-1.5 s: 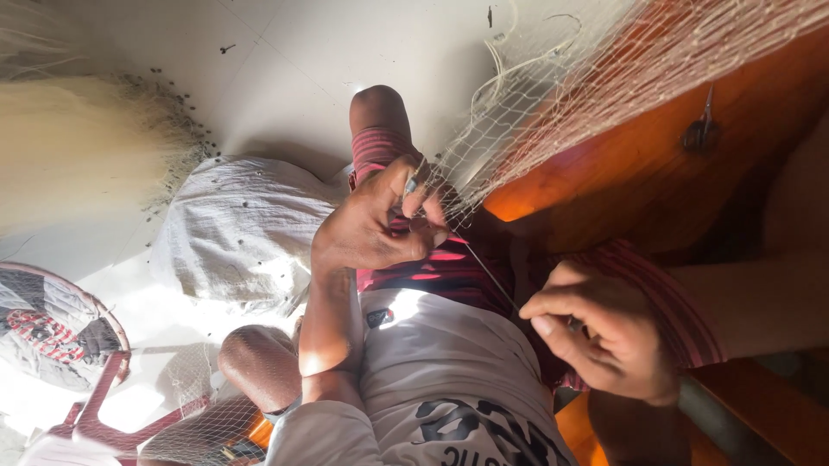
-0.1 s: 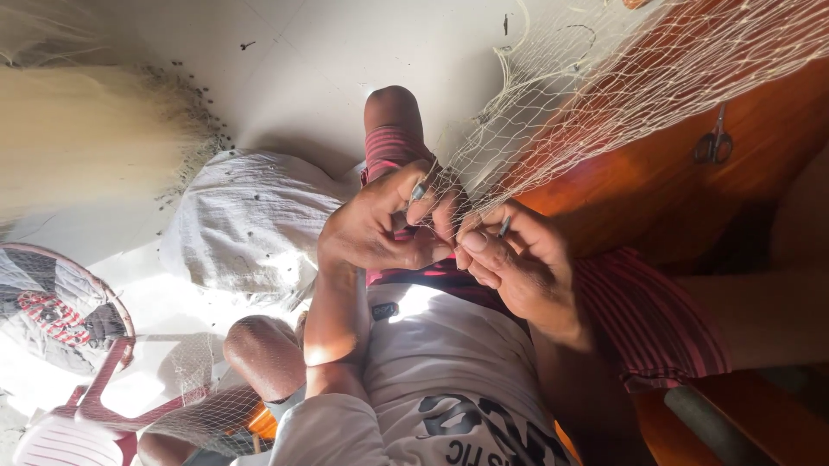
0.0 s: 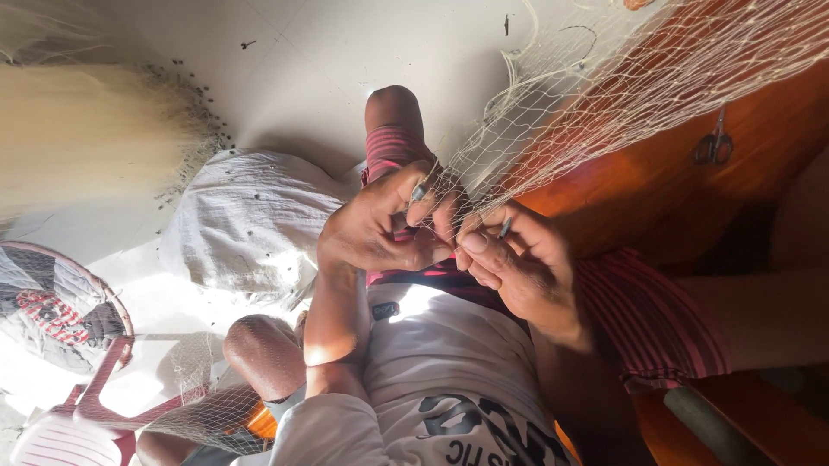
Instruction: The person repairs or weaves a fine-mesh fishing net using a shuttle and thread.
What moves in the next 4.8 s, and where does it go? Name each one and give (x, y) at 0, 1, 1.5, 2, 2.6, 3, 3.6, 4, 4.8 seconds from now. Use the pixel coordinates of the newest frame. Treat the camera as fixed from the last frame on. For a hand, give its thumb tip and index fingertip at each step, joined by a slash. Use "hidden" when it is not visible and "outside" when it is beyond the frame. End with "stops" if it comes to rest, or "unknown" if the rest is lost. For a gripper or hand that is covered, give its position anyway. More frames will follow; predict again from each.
fine-mesh fishing net with weights: (557, 116) (556, 118) (555, 151) (539, 115) (498, 71) (475, 77) (481, 81) (493, 89) (498, 90)
slim gray netting shuttle with thread: (500, 233) (589, 329) hidden hidden hidden hidden (460, 154) (454, 164) hidden
left hand: (461, 259)/(446, 215) (438, 241)/(415, 218) (432, 238)/(427, 216) (447, 197)/(456, 175) (410, 163)/(419, 151) (417, 151)/(406, 147) (425, 166)/(415, 159) (429, 171)/(422, 163) (418, 186)/(417, 175)
right hand: (475, 240)/(469, 240) (568, 343)/(554, 342) (446, 347)/(443, 324) (447, 252)/(444, 266) (462, 213)/(455, 215) (472, 209)/(461, 211) (488, 144)/(452, 146) (477, 154)/(462, 169) (436, 197)/(416, 207)

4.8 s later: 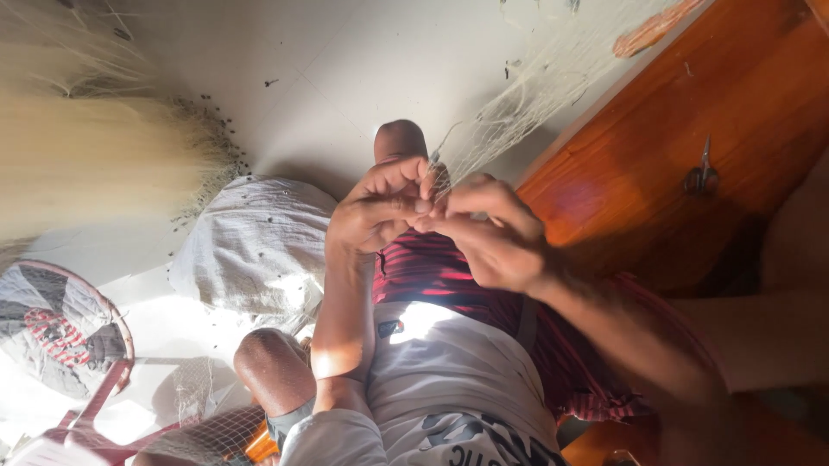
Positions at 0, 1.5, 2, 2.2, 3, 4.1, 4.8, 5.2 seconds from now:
fine-mesh fishing net with weights: (505, 119) (400, 111) (390, 113) (389, 106) (450, 119) (507, 139) (480, 121) (451, 119)
slim gray netting shuttle with thread: hidden (414, 190) (419, 190) (422, 190) (452, 194) (446, 225) (422, 218) (406, 241)
left hand: (429, 205)/(428, 195) (363, 206)/(360, 194) (354, 207)/(348, 195) (358, 198)/(352, 189) (400, 218)/(394, 203) (414, 233)/(411, 228) (413, 199)/(405, 181) (403, 182)/(393, 169)
right hand: (446, 215)/(428, 224) (417, 210)/(425, 180) (408, 212)/(397, 213) (472, 217)/(467, 203) (468, 186)/(461, 191) (440, 248)/(426, 247) (447, 248)/(405, 210) (378, 282)/(393, 279)

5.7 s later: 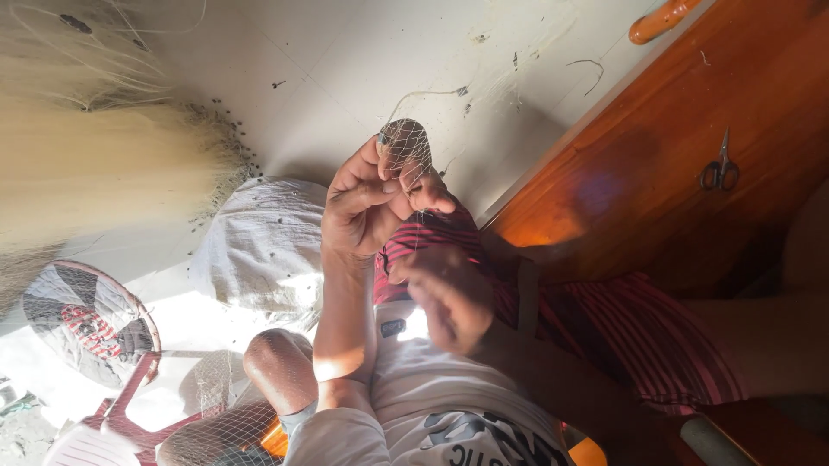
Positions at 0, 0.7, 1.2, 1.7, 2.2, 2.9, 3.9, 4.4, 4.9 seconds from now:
fine-mesh fishing net with weights: (453, 119) (472, 129) (470, 129) (478, 126) (491, 126) (496, 130) (484, 130) (442, 125) (410, 131)
slim gray netting shuttle with thread: (427, 243) (457, 233) (458, 265) (526, 254) hidden hidden hidden (608, 210) (555, 236)
left hand: (394, 183)/(380, 174) (405, 186)/(386, 180) (433, 191)/(397, 185) (438, 205)/(386, 196) (441, 212)/(390, 198) (446, 218)/(397, 203) (436, 204)/(396, 196) (415, 188)/(402, 190) (389, 177)/(365, 195)
right hand: (414, 285)/(397, 266) (464, 236)/(455, 218) (456, 275)/(448, 263) (498, 247)/(498, 220) (461, 267)/(452, 261) (457, 275)/(447, 274) (481, 269)/(471, 268) (592, 230)/(575, 217) (541, 255)/(526, 251)

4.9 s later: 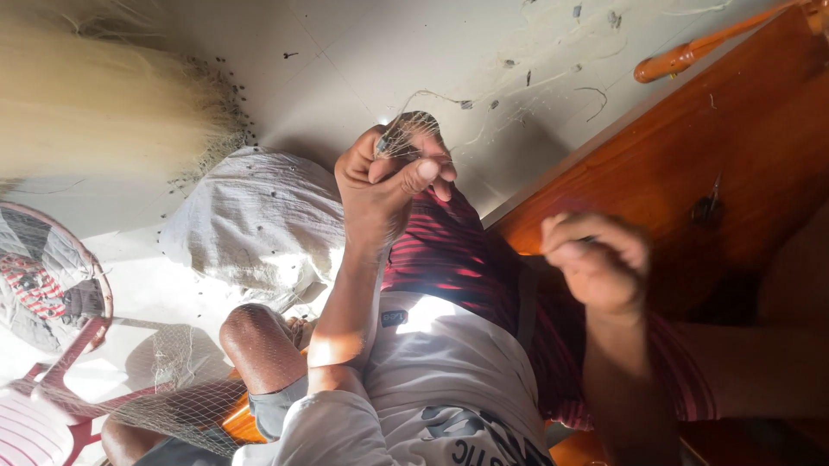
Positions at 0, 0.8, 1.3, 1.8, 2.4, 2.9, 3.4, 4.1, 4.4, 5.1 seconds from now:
fine-mesh fishing net with weights: (460, 116) (508, 115) (531, 137) (576, 150) (563, 131) (522, 133) (540, 135) (543, 139) (543, 137) (563, 126)
slim gray netting shuttle with thread: (583, 241) (540, 264) (500, 257) (458, 250) hidden hidden (467, 222) (483, 211) (522, 280) (496, 222)
left hand: (431, 161)/(401, 176) (445, 185)/(406, 174) (459, 212)/(422, 192) (479, 235)/(459, 218) (470, 237)/(451, 188) (441, 197)/(387, 191) (456, 209)/(404, 205) (478, 217)/(426, 210) (481, 208)/(458, 196) (467, 219)/(426, 210)
right hand: (568, 258)/(550, 252) (525, 268)/(507, 269) (496, 282)/(484, 280) (444, 258)/(437, 264) (432, 318)/(415, 297) (504, 233)/(484, 216) (480, 222)/(476, 215) (460, 230)/(450, 213) (565, 331)/(578, 349) (501, 219)/(491, 212)

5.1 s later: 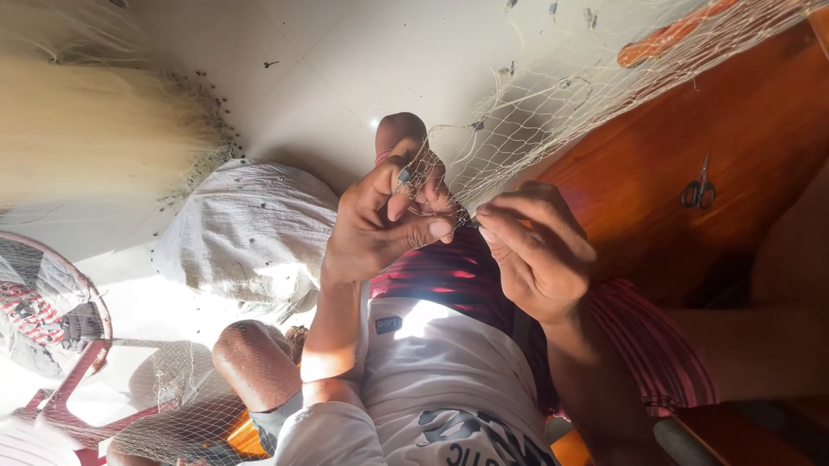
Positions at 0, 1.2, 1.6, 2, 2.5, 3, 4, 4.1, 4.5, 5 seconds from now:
fine-mesh fishing net with weights: (538, 123) (545, 135) (550, 125) (557, 127) (548, 130) (549, 129) (544, 122) (543, 121) (543, 130) (547, 129)
slim gray netting shuttle with thread: (477, 223) (471, 230) (545, 326) (538, 228) (531, 221) (527, 220) (573, 255) (582, 264) (524, 314) (517, 314)
left hand: (449, 221)/(408, 214) (474, 225)/(427, 221) (473, 211)/(452, 199) (469, 228)/(420, 228) (464, 210)/(413, 220) (464, 212)/(415, 204) (464, 217)/(416, 206) (464, 214)/(416, 206) (458, 223)/(428, 208) (452, 225)/(406, 211)
right hand: (481, 219)/(471, 213) (467, 234)/(470, 211) (535, 352)/(581, 359) (495, 226)/(497, 205) (498, 215)/(491, 211) (494, 212)/(487, 208) (530, 249)/(513, 242) (537, 258)/(520, 251) (480, 307)/(474, 297) (475, 309)/(469, 296)

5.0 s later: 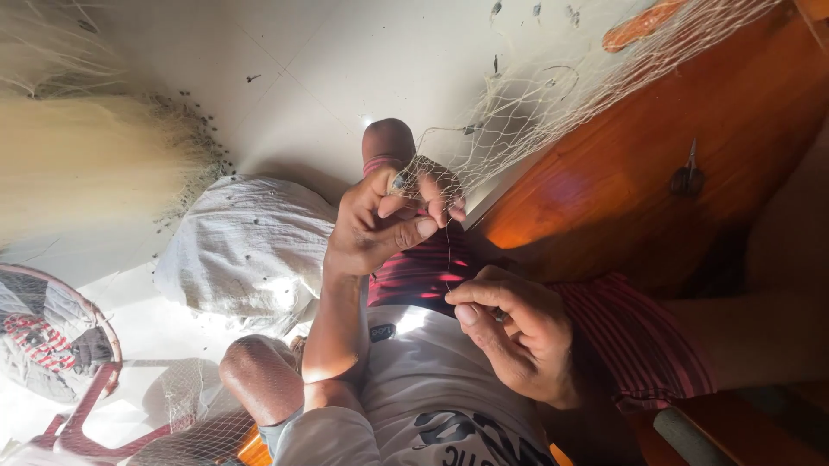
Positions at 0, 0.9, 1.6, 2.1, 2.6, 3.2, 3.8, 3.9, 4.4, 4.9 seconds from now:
fine-mesh fishing net with weights: (518, 127) (540, 125) (512, 121) (515, 122) (521, 120) (517, 122) (508, 121) (507, 120) (512, 118) (512, 128)
slim gray netting shuttle with thread: (500, 315) (509, 245) (518, 184) (517, 185) (514, 183) (508, 258) (548, 214) (553, 212) (566, 202) (573, 215)
left hand: (432, 229)/(384, 218) (460, 235)/(403, 218) (462, 189)/(395, 175) (464, 193)/(404, 175) (470, 200)/(412, 179) (468, 190)/(413, 174) (453, 187)/(410, 167) (447, 189)/(407, 163) (445, 192)/(403, 169) (445, 205)/(404, 174)
right hand: (459, 313)/(451, 300) (503, 206)/(490, 204) (478, 183)/(476, 176) (478, 181)/(476, 177) (484, 182)/(482, 182) (464, 250)/(464, 232) (512, 220)/(496, 211) (519, 217)/(502, 211) (536, 203)/(519, 201) (551, 209)/(536, 210)

